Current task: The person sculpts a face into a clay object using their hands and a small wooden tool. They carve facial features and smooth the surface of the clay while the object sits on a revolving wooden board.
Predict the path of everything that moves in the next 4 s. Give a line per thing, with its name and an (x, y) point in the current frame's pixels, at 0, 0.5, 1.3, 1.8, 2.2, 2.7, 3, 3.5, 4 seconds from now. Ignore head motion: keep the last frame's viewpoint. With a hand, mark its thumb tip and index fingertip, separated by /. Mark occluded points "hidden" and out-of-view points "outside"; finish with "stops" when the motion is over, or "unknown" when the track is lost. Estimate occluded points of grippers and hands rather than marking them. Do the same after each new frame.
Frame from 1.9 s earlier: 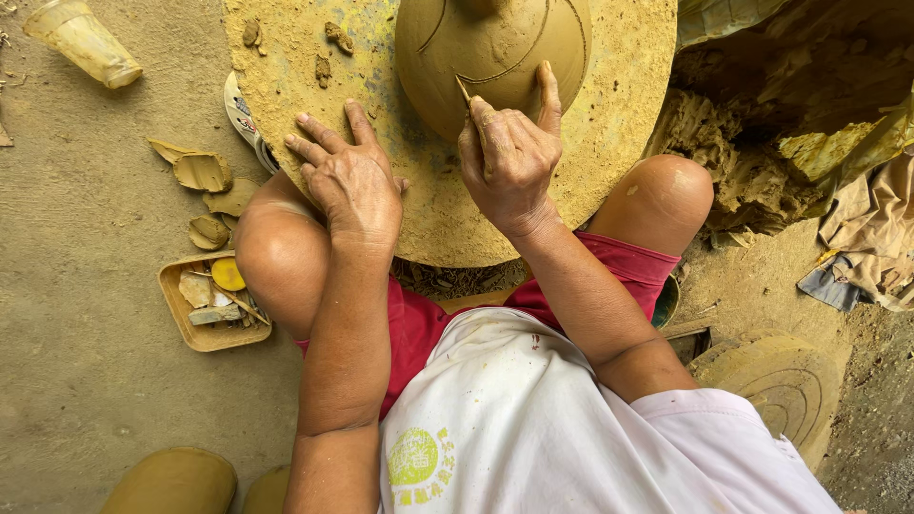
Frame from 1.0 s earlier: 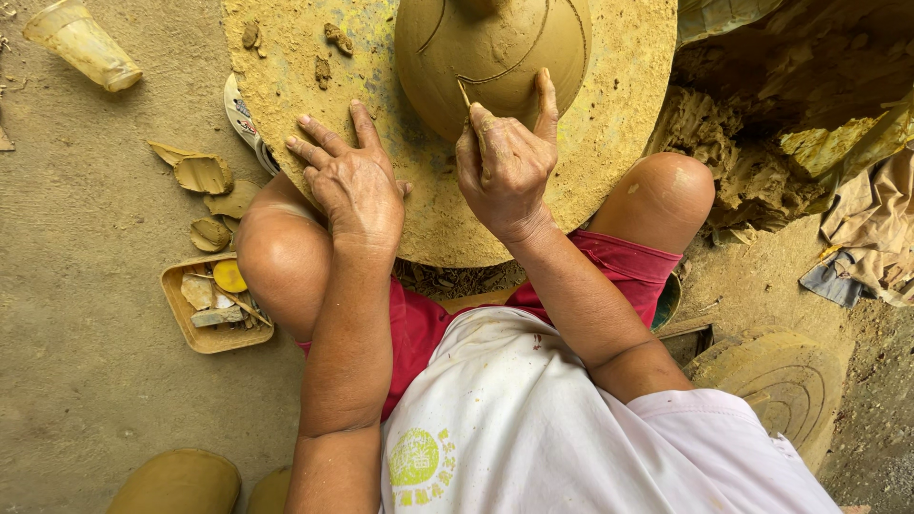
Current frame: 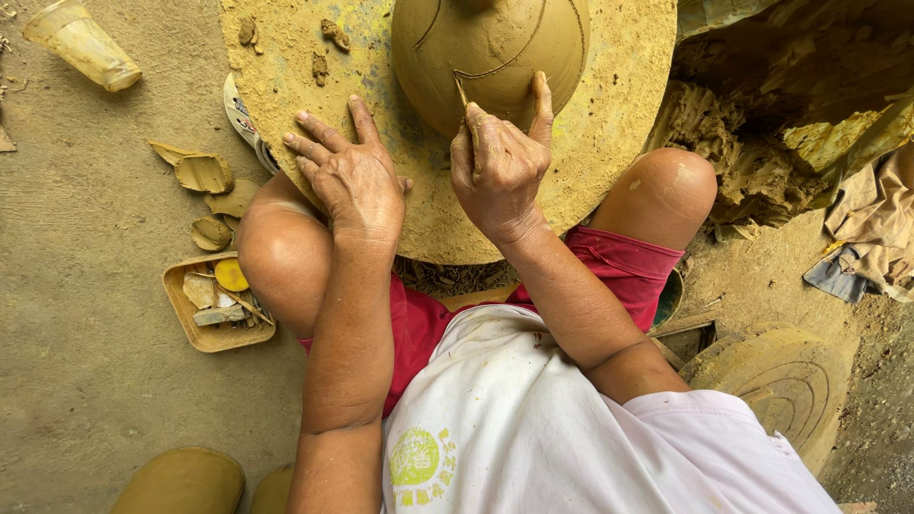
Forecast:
clay dome with carved face: (490, 47) (490, 47) (486, 68) (490, 63) (488, 65) (488, 64) (493, 58) stops
small wooden carving stick: (463, 94) (536, 116) (632, 19) (605, 48) (577, 54) (559, 74) (584, 63) stops
left hand: (408, 183)/(351, 95) (399, 154)/(341, 81) (362, 75)/(341, 15) (319, 46)/outside (329, 43)/outside (331, 38)/outside (317, 28)/(345, 4) (392, 41)/(363, 2) (406, 45)/outside
right hand: (472, 123)/(470, 107) (548, 141)/(550, 133) (637, 38)/(633, 43) (616, 53)/(614, 50) (589, 40)/(591, 39) (572, 79)/(577, 73) (598, 69)/(590, 74) (596, 76)/(597, 70) (594, 77)/(599, 68)

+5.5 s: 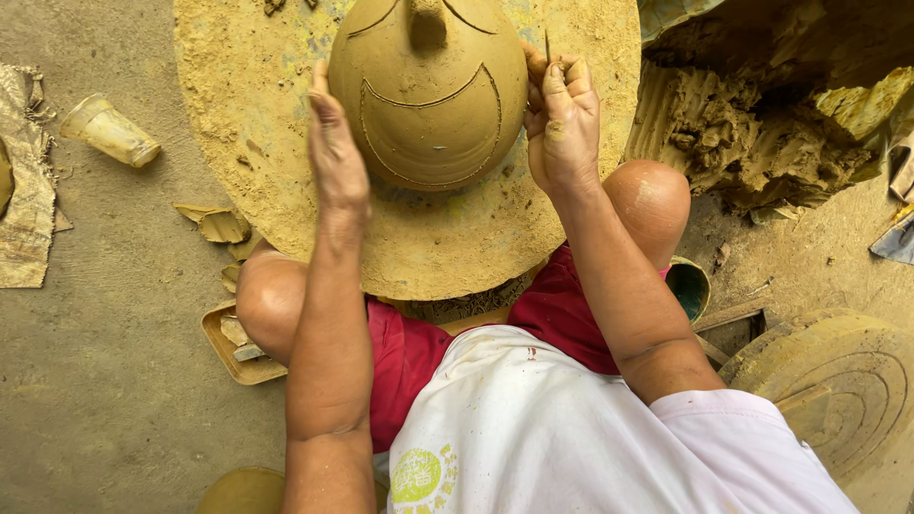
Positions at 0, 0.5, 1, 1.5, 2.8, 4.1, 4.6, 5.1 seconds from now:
clay dome with carved face: (427, 89) (436, 77) (411, 85) (409, 85) (406, 94) (407, 95) (410, 99) (424, 182)
small wooden carving stick: (547, 47) (613, 29) (569, 28) (563, 31) (560, 37) (563, 35) (562, 42) (550, 198)
left hand: (307, 103)/(309, 67) (265, 174)/(293, 75) (221, 190)/(242, 80) (224, 188)/(237, 80) (225, 192)/(233, 88) (235, 194)/(244, 86) (258, 206)/(252, 91) (286, 201)/(312, 84)
right hand: (554, 62)/(545, 61) (623, 68)/(604, 45) (586, 58)/(561, 26) (576, 61)/(557, 25) (569, 71)/(545, 56) (570, 73)/(555, 69) (572, 79)/(554, 73) (553, 218)/(553, 216)

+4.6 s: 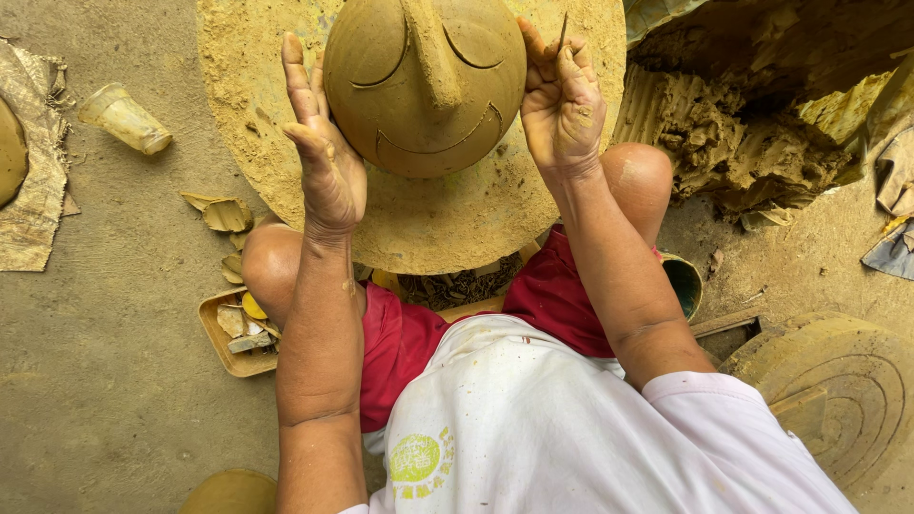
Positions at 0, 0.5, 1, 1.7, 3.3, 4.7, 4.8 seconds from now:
clay dome with carved face: (424, 77) (436, 154) (415, 174) (388, 143) (371, 133) stops
small wooden carving stick: (563, 31) (555, 174) (508, 211) (526, 63) (521, 71) stops
round revolving wooden board: (411, 69) (411, 69) (411, 69) (411, 69) (411, 69) (387, 92) (387, 92)
left hand: (285, 143)/(285, 53) (312, 135)/(338, 51) (322, 98)/(331, 30) (326, 155)/(280, 120) (194, 166)/(181, 154) (229, 83)/(198, 72) (232, 80)/(207, 77)
right hand: (571, 52)/(555, 46) (555, 185)/(554, 183) (510, 226)/(508, 220) (536, 77)/(533, 66) (651, 294)/(646, 292) (417, 87)/(413, 90) (421, 86)/(417, 89)

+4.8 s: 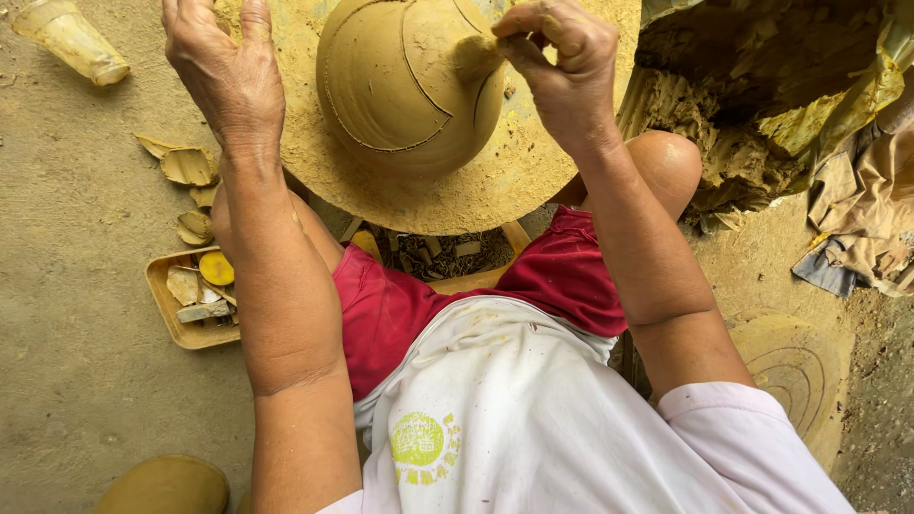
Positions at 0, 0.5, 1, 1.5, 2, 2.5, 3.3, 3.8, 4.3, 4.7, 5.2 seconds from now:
clay dome with carved face: (410, 76) (410, 76) (410, 76) (410, 76) (410, 76) (420, 81) (408, 73) (394, 59) (385, 49) (380, 37) (371, 31)
left hand: outside (293, 6)/outside (306, 12)/outside (310, 23)/outside (326, 28)/(301, 15) (316, 28)/outside (280, 10)/outside (277, 7)/(288, 4) (237, 14)/outside (228, 12)/outside (243, 12)/outside
right hand: (493, 33)/(492, 35) (492, 64)/(493, 27) (477, 72)/(476, 34) (478, 75)/(480, 29) (504, 55)/(513, 31) (512, 74)/(518, 35) (488, 66)/(488, 30) (490, 71)/(490, 52) (491, 100)/(469, 68) (480, 111)/(456, 76) (459, 104)/(447, 63)

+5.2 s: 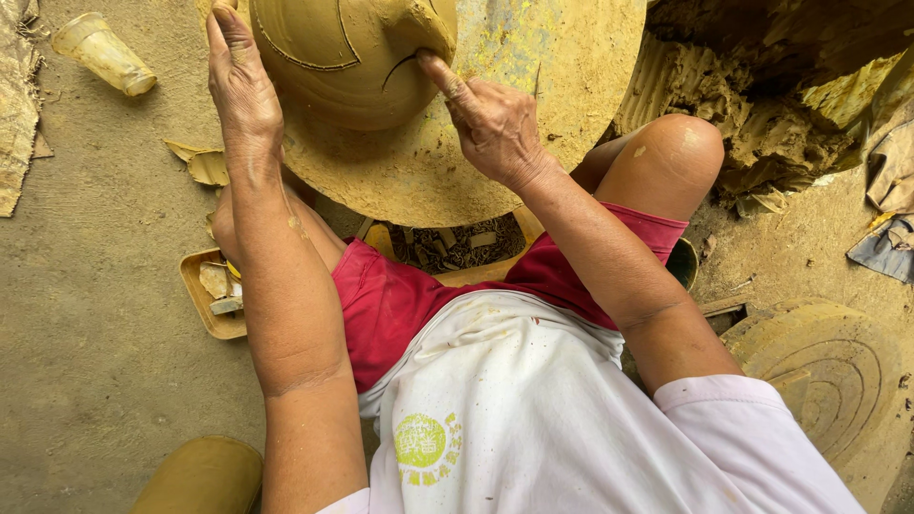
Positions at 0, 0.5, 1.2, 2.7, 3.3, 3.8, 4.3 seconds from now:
clay dome with carved face: (353, 31) (343, 20) (342, 12) (347, 3) outside (344, 4) (343, 4)
left hand: (224, 21)/outside (234, 22)/outside (196, 37)/outside (228, 16)/outside stops
right hand: (452, 99)/(434, 59) (460, 76)/(443, 24) (430, 91)/outside (421, 29)/outside (421, 50)/outside (417, 94)/(423, 21) (439, 98)/(439, 82)

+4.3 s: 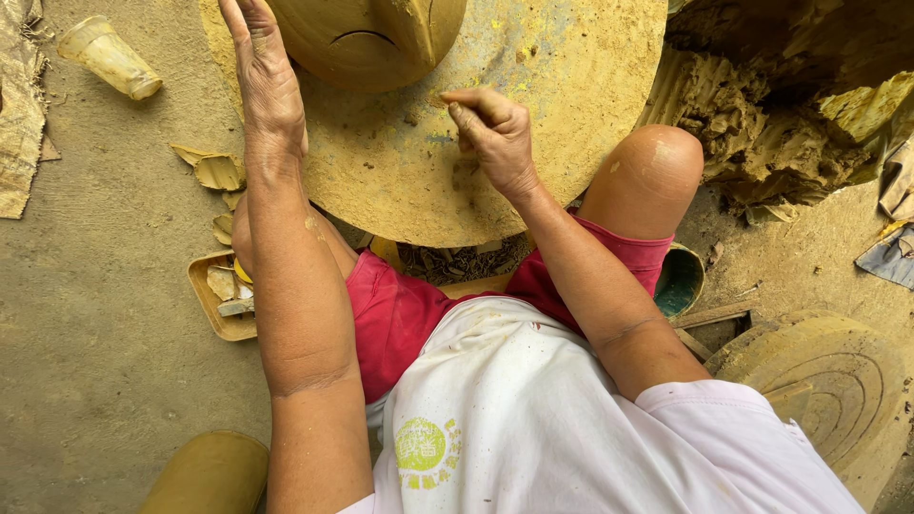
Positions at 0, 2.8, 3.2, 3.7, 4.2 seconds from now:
clay dome with carved face: (364, 14) (368, 17) (370, 16) (368, 20) (374, 34)
left hand: (250, 26)/outside (261, 25)/outside (250, 26)/outside (241, 20)/outside (215, 17)/outside

